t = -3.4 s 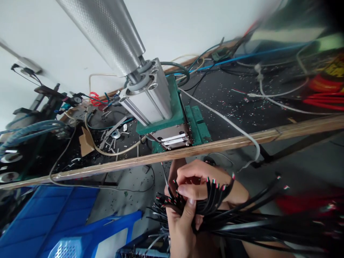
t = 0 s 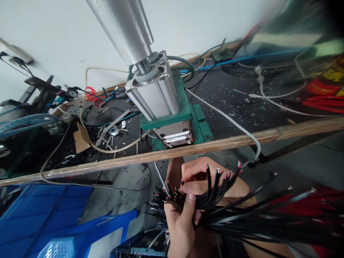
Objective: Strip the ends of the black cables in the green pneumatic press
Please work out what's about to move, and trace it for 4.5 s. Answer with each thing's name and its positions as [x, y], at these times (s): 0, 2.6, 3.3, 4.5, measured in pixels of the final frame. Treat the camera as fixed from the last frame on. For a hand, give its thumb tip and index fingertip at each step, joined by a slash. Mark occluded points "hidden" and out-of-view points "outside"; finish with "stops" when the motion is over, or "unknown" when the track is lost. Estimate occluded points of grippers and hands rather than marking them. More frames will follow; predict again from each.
bundle of black cables: [215, 214] [202, 210] [215, 213] [204, 210]
left hand: [190, 190]/[192, 200] [184, 185]/[191, 193] [193, 189]/[196, 195] [190, 185]/[191, 189]

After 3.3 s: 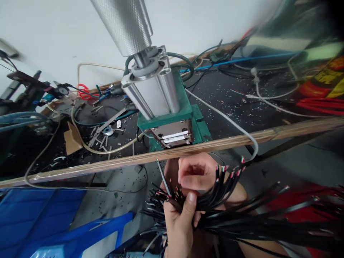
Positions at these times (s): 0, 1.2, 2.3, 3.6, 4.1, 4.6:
bundle of black cables: [215, 215] [204, 213] [194, 212] [209, 216] [216, 220] [214, 222]
left hand: [192, 191]/[194, 197] [189, 187]/[189, 190] [180, 187]/[183, 192] [182, 198]/[187, 196] unknown
right hand: [179, 186]/[183, 189] [167, 158]/[173, 176] [168, 140]/[171, 161] [178, 172]/[183, 192] [184, 177]/[192, 202] unknown

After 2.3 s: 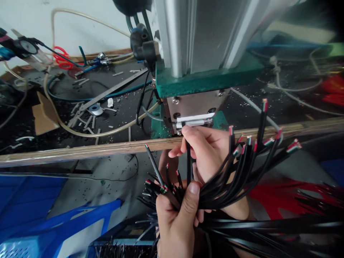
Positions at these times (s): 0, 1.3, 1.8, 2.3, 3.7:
bundle of black cables: [216, 216] [234, 222] [262, 236] [223, 220] [217, 214]
left hand: [192, 184]/[192, 188] [195, 197]/[195, 192] unknown
right hand: [181, 123]/[183, 151] [199, 166]/[203, 192] [214, 174]/[218, 206] unknown

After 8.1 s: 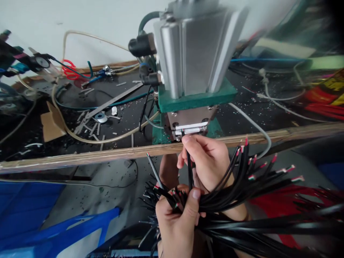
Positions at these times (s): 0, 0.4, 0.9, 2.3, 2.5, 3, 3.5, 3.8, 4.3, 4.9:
bundle of black cables: [216, 217] [211, 220] [212, 221] [227, 222] [234, 223] [243, 223] [233, 229] [219, 224] [212, 224] [212, 223]
left hand: [202, 187]/[198, 200] [194, 187]/[196, 199] [193, 184]/[198, 199] [206, 200]/[199, 206] [206, 200]/[195, 199] [216, 196]/[210, 210] [206, 196]/[206, 212] [197, 191]/[202, 207] [197, 193]/[199, 205] [195, 192]/[200, 205]

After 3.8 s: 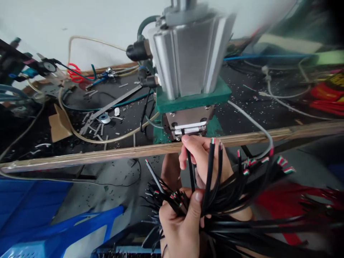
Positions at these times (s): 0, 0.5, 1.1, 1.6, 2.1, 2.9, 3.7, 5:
bundle of black cables: [218, 221] [210, 220] [210, 220] [218, 223] [232, 224] [237, 235] [220, 227] [209, 218]
left hand: [197, 189]/[203, 205] [196, 191]/[199, 203] [194, 190]/[200, 203] [194, 196]/[197, 200] [203, 197]/[199, 198] [209, 200]/[205, 206] [201, 197]/[198, 209] [194, 192]/[187, 197]
right hand: [175, 136]/[183, 163] [173, 139]/[179, 158] [176, 134]/[178, 158] [180, 156]/[184, 179] [213, 151]/[211, 188] [195, 148]/[193, 157] [178, 141]/[184, 166] [175, 134]/[180, 152]

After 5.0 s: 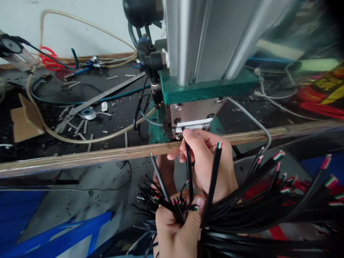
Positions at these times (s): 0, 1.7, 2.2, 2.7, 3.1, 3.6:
bundle of black cables: [218, 228] [236, 226] [242, 230] [246, 230] [232, 224] [219, 219]
left hand: [195, 196]/[186, 201] [204, 198]/[193, 207] [207, 193]/[205, 218] [210, 197]/[208, 210] [203, 192]/[202, 208] [196, 194]/[194, 218]
right hand: [177, 132]/[183, 153] [202, 220]/[200, 208] [205, 207]/[212, 215] [200, 153]/[203, 156] [182, 143]/[188, 164] [178, 130]/[185, 158]

